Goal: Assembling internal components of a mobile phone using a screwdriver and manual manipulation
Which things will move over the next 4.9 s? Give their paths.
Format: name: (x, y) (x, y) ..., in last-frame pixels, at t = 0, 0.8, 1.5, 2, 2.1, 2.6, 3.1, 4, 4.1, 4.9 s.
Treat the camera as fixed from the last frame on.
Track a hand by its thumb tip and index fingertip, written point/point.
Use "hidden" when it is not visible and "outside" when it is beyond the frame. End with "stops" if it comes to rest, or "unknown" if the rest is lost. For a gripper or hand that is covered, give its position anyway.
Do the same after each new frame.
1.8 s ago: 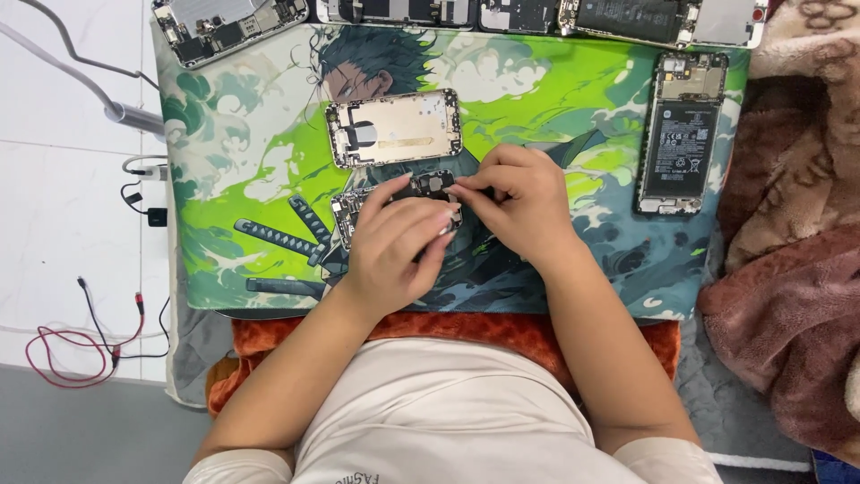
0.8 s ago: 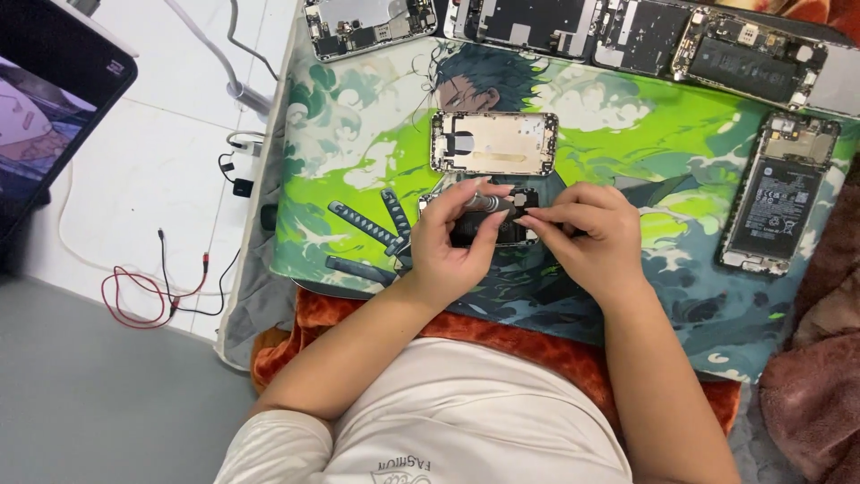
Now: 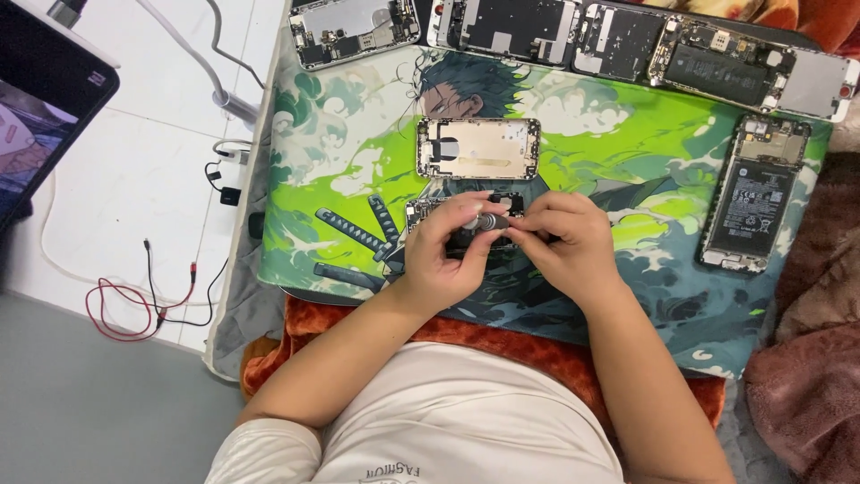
silver precision screwdriver: (489, 222) (389, 177) (349, 171) (357, 166) (358, 165) (358, 166) (361, 165) (374, 173) (415, 173) (464, 137)
left hand: (498, 226)/(476, 203) (413, 186)/(358, 155) (358, 175)/(304, 145) (368, 171)/(318, 140) (370, 173)/(321, 139) (369, 174)/(321, 141) (373, 171)/(321, 136) (386, 181)/(342, 146) (425, 180)/(394, 146) (474, 150)/(460, 104)
right hand: (510, 221)/(513, 223) (569, 183)/(553, 223) (476, 151)/(491, 166) (477, 152)/(482, 154) (477, 153)/(480, 153) (475, 161)/(475, 154) (477, 163)/(476, 158) (521, 119)/(516, 137) (521, 119)/(527, 136) (510, 153)/(501, 142)

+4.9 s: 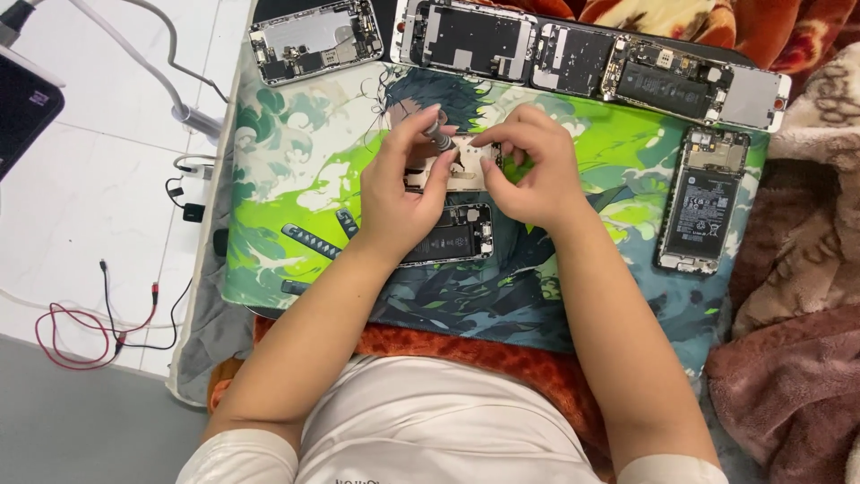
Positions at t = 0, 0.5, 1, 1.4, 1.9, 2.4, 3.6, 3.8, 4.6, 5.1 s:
silver precision screwdriver: (439, 138) (419, 131) (413, 135) (417, 134) (417, 136) (421, 136) (419, 138) (418, 141) (470, 210) (476, 212)
left hand: (449, 151)/(435, 107) (430, 141)/(393, 100) (426, 143)/(389, 102) (432, 143)/(394, 101) (430, 144)/(394, 103) (432, 145)/(399, 103) (435, 150)/(401, 107) (434, 150)/(398, 109) (480, 217)/(477, 188) (485, 216)/(490, 189)
right hand: (483, 156)/(474, 145) (463, 163)/(462, 160) (460, 163)/(459, 158) (464, 160)/(463, 158) (467, 161)/(465, 156) (466, 162)/(464, 159) (465, 162)/(461, 161) (461, 167)/(459, 159) (489, 201)/(514, 192) (489, 203)/(513, 196)

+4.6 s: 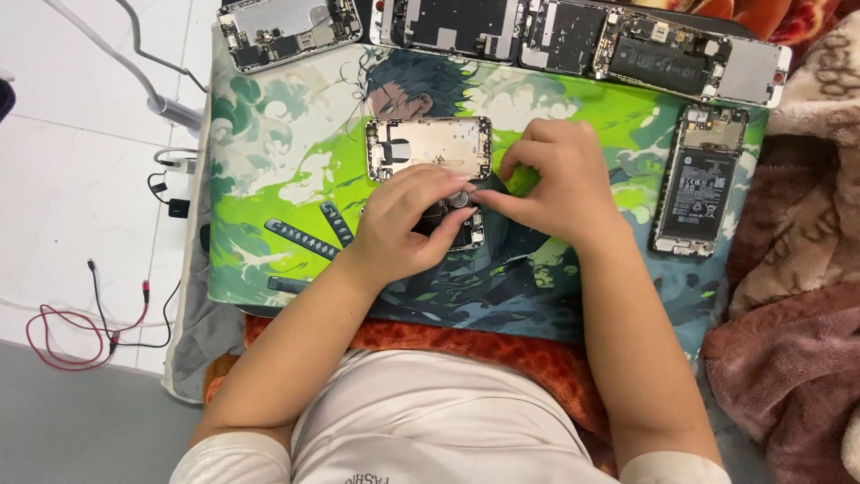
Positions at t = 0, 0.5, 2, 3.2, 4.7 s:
silver precision screwdriver: (460, 199) (466, 201) hidden (388, 155) (470, 198)
left hand: (471, 206)/(466, 176) (476, 205)/(479, 177) (487, 223)/(492, 230) (380, 149)/(351, 117) (481, 200)/(482, 174)
right hand: (481, 188)/(506, 178) (481, 190)/(505, 182) (483, 185)/(513, 180) (441, 254)/(449, 198) (470, 249)/(486, 176)

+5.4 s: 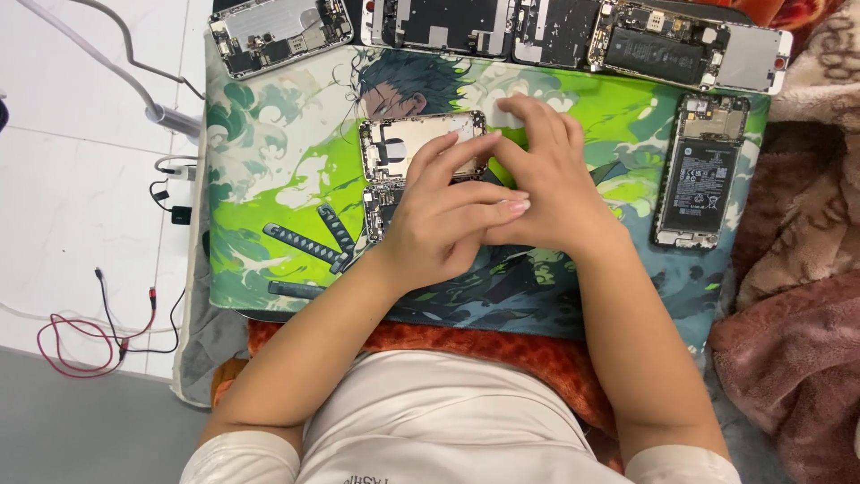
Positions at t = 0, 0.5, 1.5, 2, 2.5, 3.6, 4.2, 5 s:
left hand: (496, 203)/(531, 204) (509, 210)/(528, 188) (431, 147)/(414, 96) (430, 145)/(399, 92) (430, 145)/(398, 91) (432, 148)/(401, 96) (431, 149)/(402, 96) (427, 148)/(390, 94)
right hand: (476, 220)/(494, 161) (478, 222)/(489, 158) (453, 199)/(470, 158) (443, 150)/(448, 152) (442, 152)/(449, 153) (446, 151)/(450, 157) (446, 159)/(453, 153) (450, 166)/(453, 152)

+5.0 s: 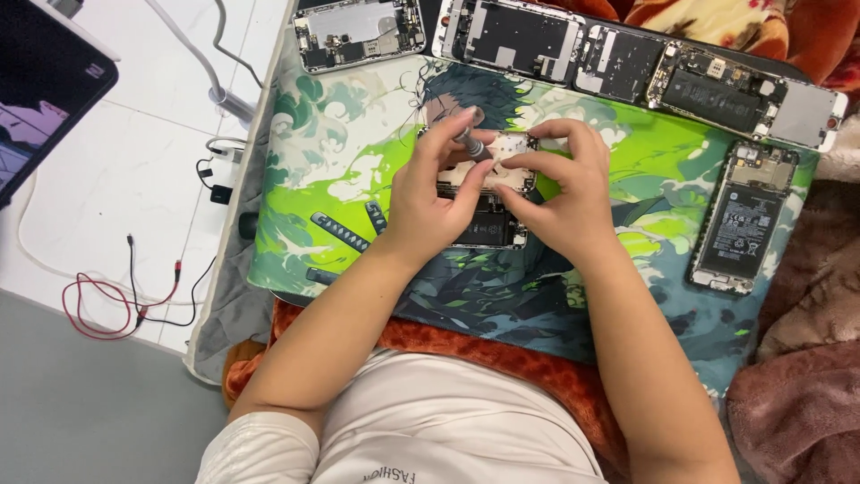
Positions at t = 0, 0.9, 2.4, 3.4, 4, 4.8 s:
silver precision screwdriver: (474, 145) (511, 197) hidden (498, 191) (467, 142) (458, 140)
left hand: (487, 160)/(466, 106) (523, 212)/(519, 169) (560, 233)/(547, 240) (510, 202)/(512, 167) (474, 160)/(466, 111) (469, 157)/(446, 106)
right hand: (500, 181)/(507, 168) (531, 193)/(542, 179) (523, 193)/(545, 183) (527, 193)/(538, 182) (517, 200)/(534, 189) (486, 184)/(495, 172)

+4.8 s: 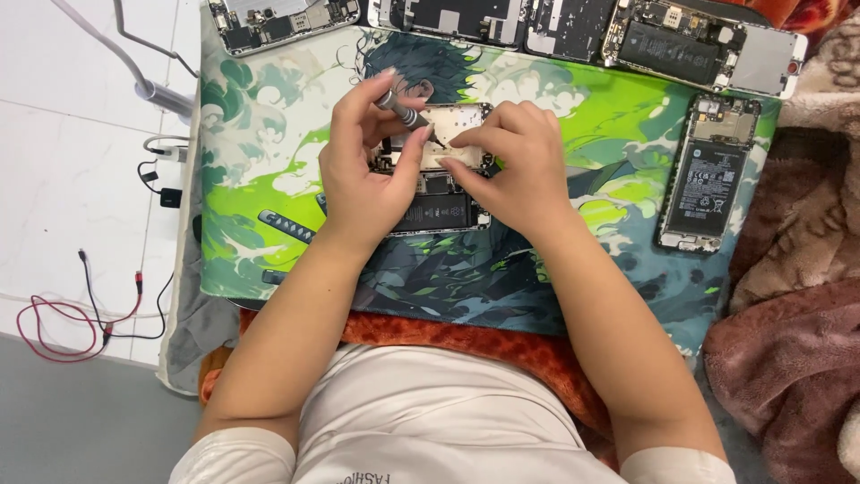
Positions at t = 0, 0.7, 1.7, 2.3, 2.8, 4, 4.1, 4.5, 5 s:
silver precision screwdriver: (410, 117) (411, 118) (402, 115) (420, 122) (424, 126) (436, 142) stops
left hand: (425, 135)/(390, 80) (425, 135)/(390, 80) (416, 131)/(378, 79) (433, 141)/(412, 92) (438, 143)/(405, 90) (450, 149)/(435, 105) (451, 149)/(439, 106) (439, 147)/(421, 101) (446, 158)/(423, 110)
right hand: (449, 161)/(457, 148) (443, 151)/(451, 153) (456, 150)/(458, 145) (493, 138)/(496, 137) (465, 167)/(469, 156) (469, 154)/(469, 157) (468, 157)/(470, 159) (468, 160)/(471, 152) (486, 155)/(494, 147)

